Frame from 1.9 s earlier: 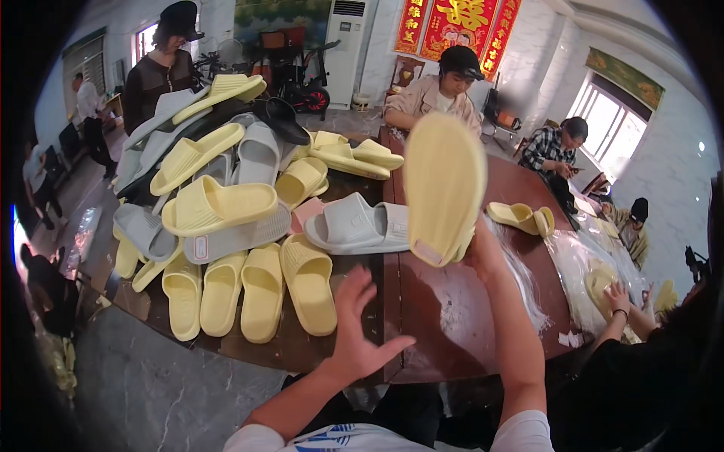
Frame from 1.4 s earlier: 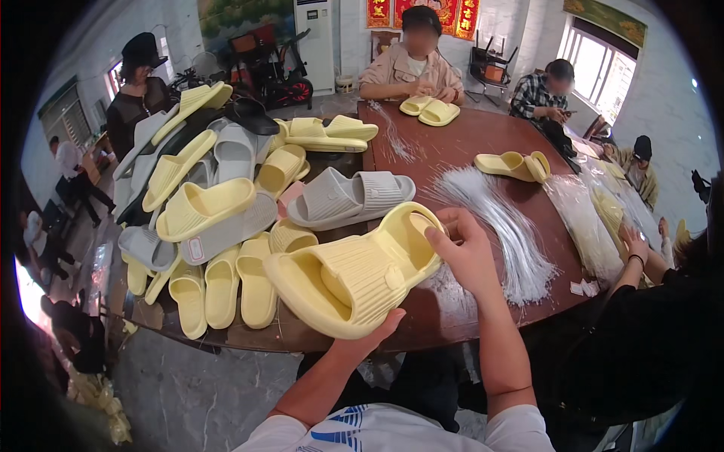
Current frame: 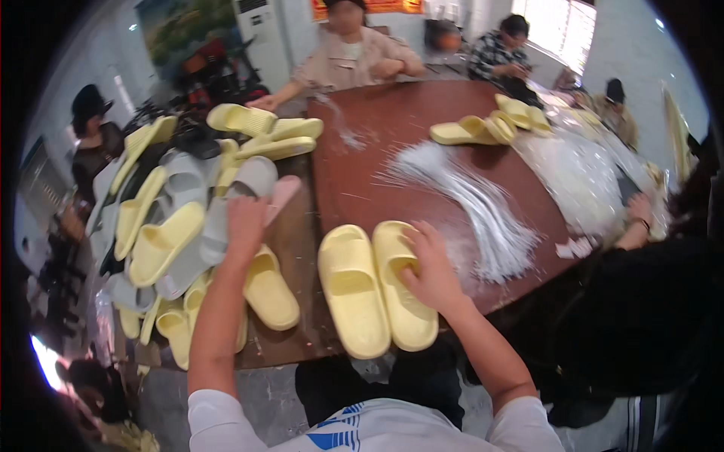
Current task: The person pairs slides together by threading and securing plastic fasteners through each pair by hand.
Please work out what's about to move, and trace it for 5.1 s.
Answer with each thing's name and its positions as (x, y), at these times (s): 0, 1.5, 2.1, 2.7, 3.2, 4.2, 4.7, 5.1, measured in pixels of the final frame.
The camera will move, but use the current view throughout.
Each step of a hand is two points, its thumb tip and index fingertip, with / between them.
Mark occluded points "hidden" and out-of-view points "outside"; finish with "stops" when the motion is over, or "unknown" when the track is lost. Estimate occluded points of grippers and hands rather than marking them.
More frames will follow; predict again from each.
nested pair of gray slides: (240, 206) (263, 215) stops
thin plastic fastener: hidden (507, 194) (467, 319) (474, 341) (434, 306) (368, 284) (352, 267) (355, 264)
left hand: (264, 213)/(263, 202) (415, 308)/(432, 287) (441, 244)/(469, 219) (356, 240)/(366, 224) (378, 227)/(391, 213) (350, 235)/(350, 235) (350, 248)/(350, 247) (353, 244)/(355, 245)
right hand: (415, 265)/(412, 232) (518, 172)/(506, 170) (484, 321)/(476, 317) (502, 380)/(498, 379) (443, 318)/(443, 318) (387, 313)/(385, 299) (356, 290)/(364, 300) (359, 286)/(365, 295)

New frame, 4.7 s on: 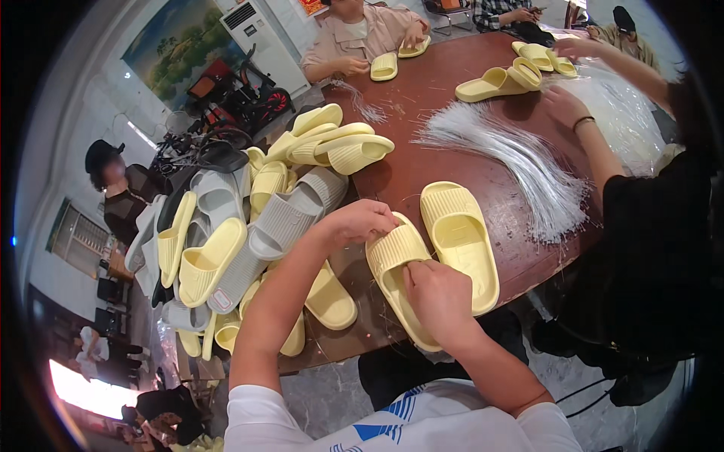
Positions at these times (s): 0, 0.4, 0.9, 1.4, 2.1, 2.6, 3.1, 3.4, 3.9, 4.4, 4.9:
thin plastic fastener: (398, 249) (401, 245) (417, 258) (441, 279) (441, 287) (438, 287) (442, 292) (441, 292) (444, 286) (450, 271) hidden
left hand: (394, 228)/(393, 228) (395, 224)/(398, 225) (400, 222)/(399, 216) (427, 282)/(428, 271) (426, 290)/(430, 280) (427, 295)/(429, 287) (429, 296)/(433, 290) (429, 296)/(433, 290) (431, 293)/(432, 289) (440, 288)/(439, 284) (398, 288)/(392, 277)
right hand: (405, 273)/(415, 281) (407, 268)/(416, 276) (428, 277)/(432, 276) (463, 272)/(451, 267) (452, 280)/(444, 259) (450, 283)/(452, 266) (451, 287)/(455, 271) (450, 288)/(454, 272) (449, 291)/(448, 274) (454, 279)/(455, 266) (432, 271)/(439, 251)

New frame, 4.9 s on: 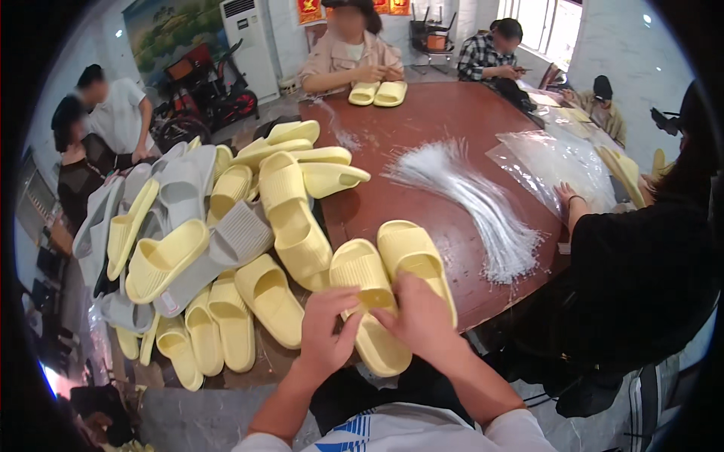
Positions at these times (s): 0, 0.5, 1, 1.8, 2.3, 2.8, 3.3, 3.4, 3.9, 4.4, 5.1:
yellow slide: (369, 305) (449, 156) (464, 121) stops
yellow slide: (416, 275) (484, 141) (490, 119) stops
yellow slide: (317, 165) (317, 165) (313, 154) (351, 247) (397, 292) (357, 306) (372, 305) stops
yellow slide: (334, 180) (334, 180) (333, 164) (471, 228) (424, 269) (396, 281) (420, 282) stops
thin plastic fastener: hidden hidden hidden hidden hidden hidden (507, 262) (507, 265) (501, 305) (500, 368) (457, 359)
left hand: (359, 316)/(356, 305) (349, 357)/(341, 352) (355, 351)/(349, 343) (270, 280)/(278, 262) (375, 236)/(359, 223) (358, 287)/(338, 260) (357, 302)/(353, 272) (368, 304)/(366, 276) (420, 318)/(431, 299) (496, 356)/(497, 364) (428, 329)/(442, 346)
right hand: (390, 302)/(398, 283) (473, 145)/(480, 139) (356, 168)/(349, 149) (508, 188)/(503, 176) (420, 213)/(422, 201) (401, 285)/(410, 240) (514, 271)/(519, 266) (515, 272)/(518, 269) (508, 320)/(509, 328) (496, 388)/(496, 393) (504, 401)/(499, 399)

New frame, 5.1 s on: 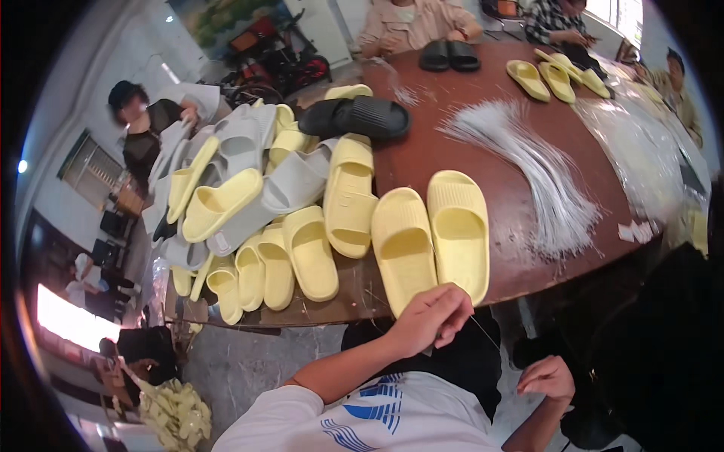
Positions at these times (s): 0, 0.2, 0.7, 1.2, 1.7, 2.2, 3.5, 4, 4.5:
yellow slide: (404, 251) (404, 251) (404, 251) (404, 251) (404, 251) (404, 251) (405, 267) (411, 265) (416, 266)
thin plastic fastener: (484, 331) (482, 342) (490, 346) (469, 337) (500, 314) (494, 305) (400, 230) (405, 237) (400, 238)
left hand: (454, 289)/(467, 311) (448, 284)/(460, 310) (455, 272)/(432, 283) (407, 253)/(396, 267) (402, 172)/(404, 166) (431, 162)/(432, 161) (400, 214)/(400, 227) (408, 222)/(406, 228) (410, 223)/(409, 227)
right hand: (524, 393)/(521, 389) (528, 413)/(524, 408) outside/(543, 447) (524, 412)/(525, 408) (508, 335)/(517, 341) (500, 322)/(505, 332) (409, 244)/(415, 249) (410, 242)/(417, 245) (409, 240)/(414, 243)

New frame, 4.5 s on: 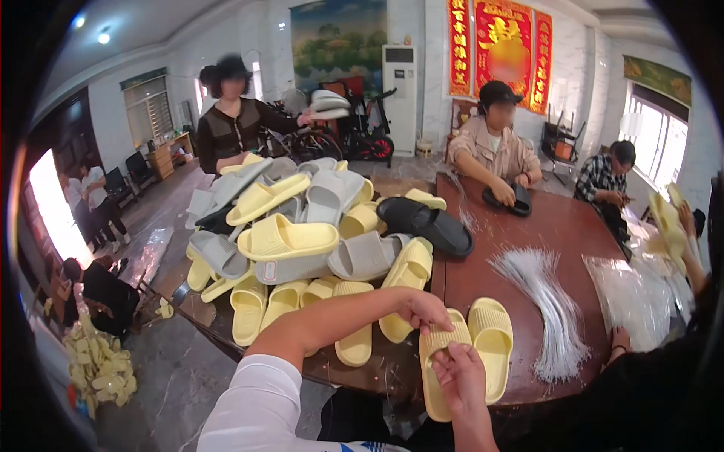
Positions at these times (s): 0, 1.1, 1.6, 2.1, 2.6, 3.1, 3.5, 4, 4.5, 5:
thin plastic fastener: (441, 339) (486, 355) (484, 358) (476, 363) (475, 370) (488, 370) (487, 370) (496, 363) (501, 361) (503, 357)
left hand: (452, 330)/(447, 333) (475, 359)/(474, 355) (474, 360)/(474, 355) (466, 361)/(469, 356) (464, 365)/(466, 359) (474, 368)/(475, 362) (477, 370)/(477, 364) (489, 365)/(487, 360) (495, 362)/(494, 356) (496, 361)/(495, 354)
right hand: (454, 343)/(455, 346) (488, 354)/(490, 361) (490, 359)/(488, 359) (482, 364)/(480, 364) (486, 372)/(484, 367) (501, 368)/(494, 366) (497, 367)/(495, 363) (506, 361)/(502, 357) (509, 361)/(505, 356) (509, 360)/(509, 354)

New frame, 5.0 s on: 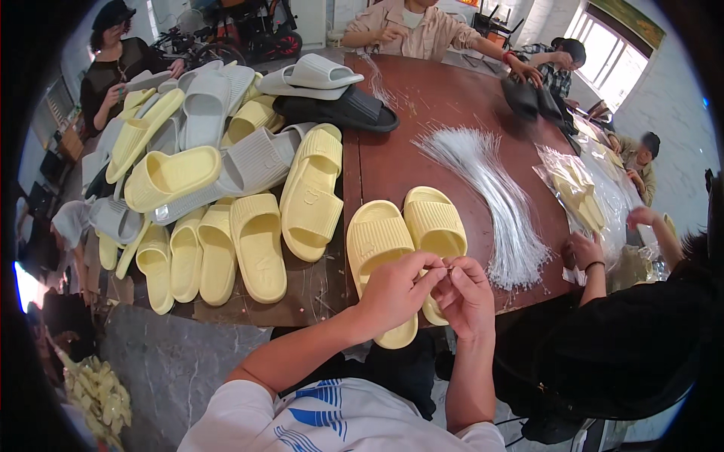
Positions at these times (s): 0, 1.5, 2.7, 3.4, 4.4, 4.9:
yellow slide: (382, 272) (488, 183) (526, 136) stops
yellow slide: (437, 246) (534, 165) (556, 150) stops
yellow slide: (311, 216) (311, 216) (328, 226) (369, 192) (423, 291) (423, 291)
yellow slide: (319, 157) (319, 157) (400, 159) (417, 267) (425, 258) (425, 258)
left hand: (441, 274)/(437, 263) (315, 299)/(315, 290) (313, 264)/(296, 243) (374, 184)/(380, 181) (435, 217)/(437, 173) (509, 216)/(519, 215)
right hand: (456, 270)/(455, 263) (516, 157)/(523, 151) (409, 158)/(448, 116) (432, 221)/(415, 189) (517, 227)/(515, 225) (514, 248)/(512, 251)

